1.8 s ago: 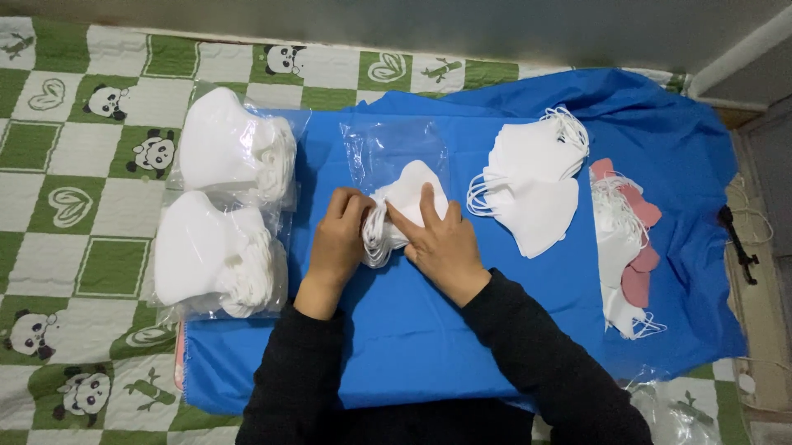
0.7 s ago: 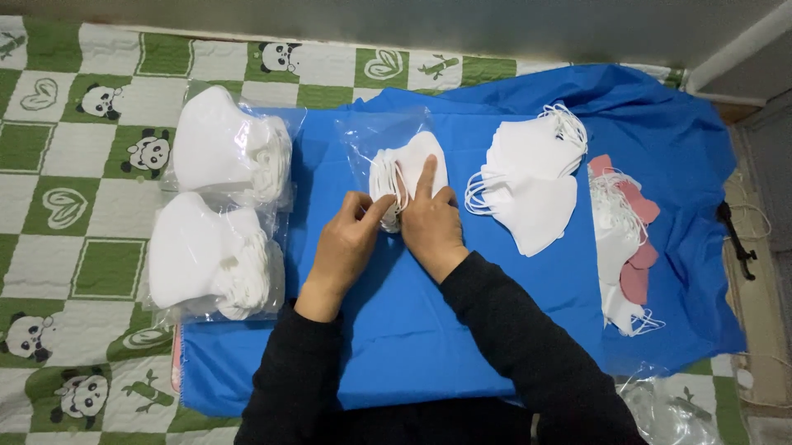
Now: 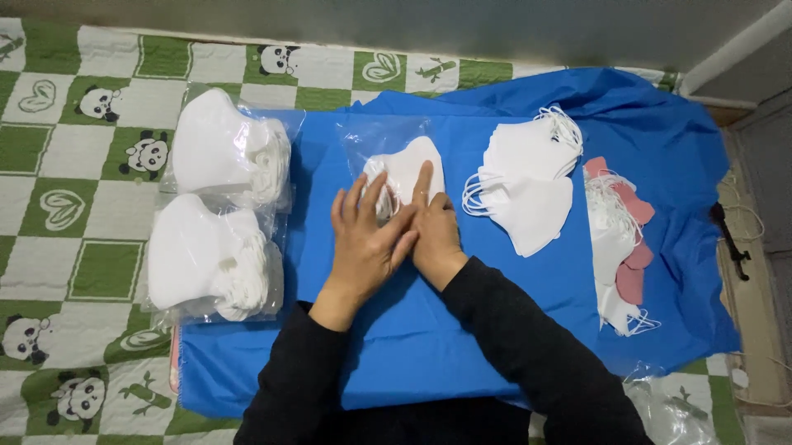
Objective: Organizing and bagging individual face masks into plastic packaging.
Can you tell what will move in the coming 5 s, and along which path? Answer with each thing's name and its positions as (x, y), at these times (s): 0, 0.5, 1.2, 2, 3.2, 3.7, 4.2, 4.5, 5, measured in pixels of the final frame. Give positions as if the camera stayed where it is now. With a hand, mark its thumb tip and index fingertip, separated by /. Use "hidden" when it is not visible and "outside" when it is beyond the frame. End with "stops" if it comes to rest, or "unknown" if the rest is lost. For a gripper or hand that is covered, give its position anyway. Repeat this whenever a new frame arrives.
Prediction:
left hand: (419, 228)/(413, 208) (381, 210)/(397, 189) (382, 218)/(359, 171) (396, 236)/(382, 180) (413, 212)/(416, 194) (416, 192)/(421, 182) (377, 225)/(371, 187) (382, 213)/(372, 184) (383, 218)/(372, 199)
right hand: (412, 206)/(422, 176) (426, 216)/(404, 190) (432, 217)/(403, 189) (434, 230)/(421, 208) (398, 252)/(408, 252) (394, 256)/(396, 238) (405, 249)/(396, 227) (401, 251)/(388, 228) (445, 233)/(430, 223)

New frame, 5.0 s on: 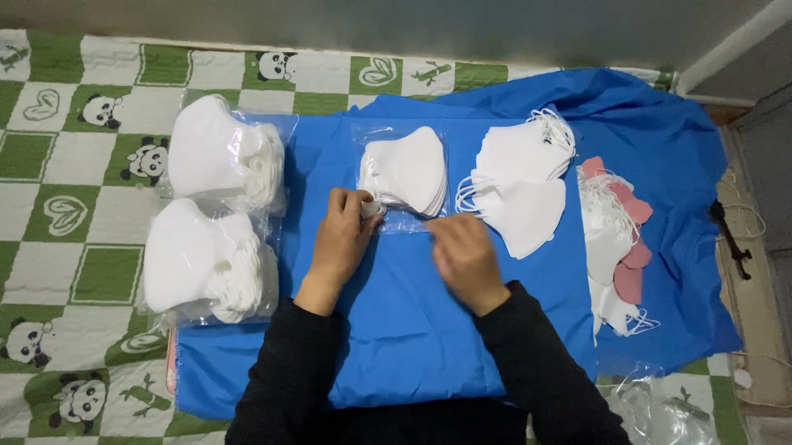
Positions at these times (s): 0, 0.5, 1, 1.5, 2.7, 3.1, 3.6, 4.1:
left hand: (379, 220)/(367, 201) (400, 215)/(404, 202) (390, 211)/(403, 203) (389, 212)/(404, 206) (407, 228)/(400, 230) (410, 243)/(401, 241) (407, 234)/(401, 229) (432, 204)/(427, 206)
right hand: (439, 235)/(425, 224) (447, 224)/(457, 217) (448, 231)/(456, 221) (450, 229)/(455, 217) (452, 233)/(450, 217) (452, 234)/(449, 216) (456, 233)/(455, 235) (448, 246)/(453, 248)

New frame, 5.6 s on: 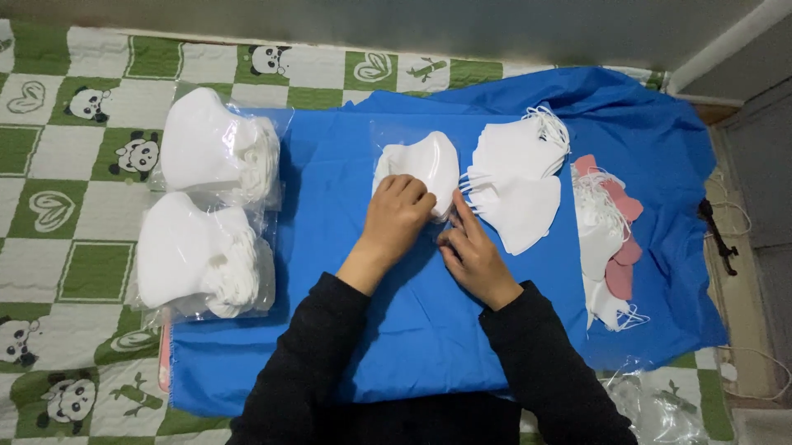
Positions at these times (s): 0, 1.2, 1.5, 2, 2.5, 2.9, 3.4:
left hand: (436, 207)/(428, 202) (395, 248)/(379, 224) (374, 221)/(367, 213) (372, 209)/(368, 197) (388, 259)/(391, 224) (376, 210)/(371, 212) (374, 206)/(365, 208)
right hand: (441, 242)/(443, 241) (449, 227)/(451, 229) (447, 230)/(449, 232) (446, 230)/(450, 234) (452, 230)/(452, 232) (451, 206)/(452, 205) (444, 205)/(441, 198)

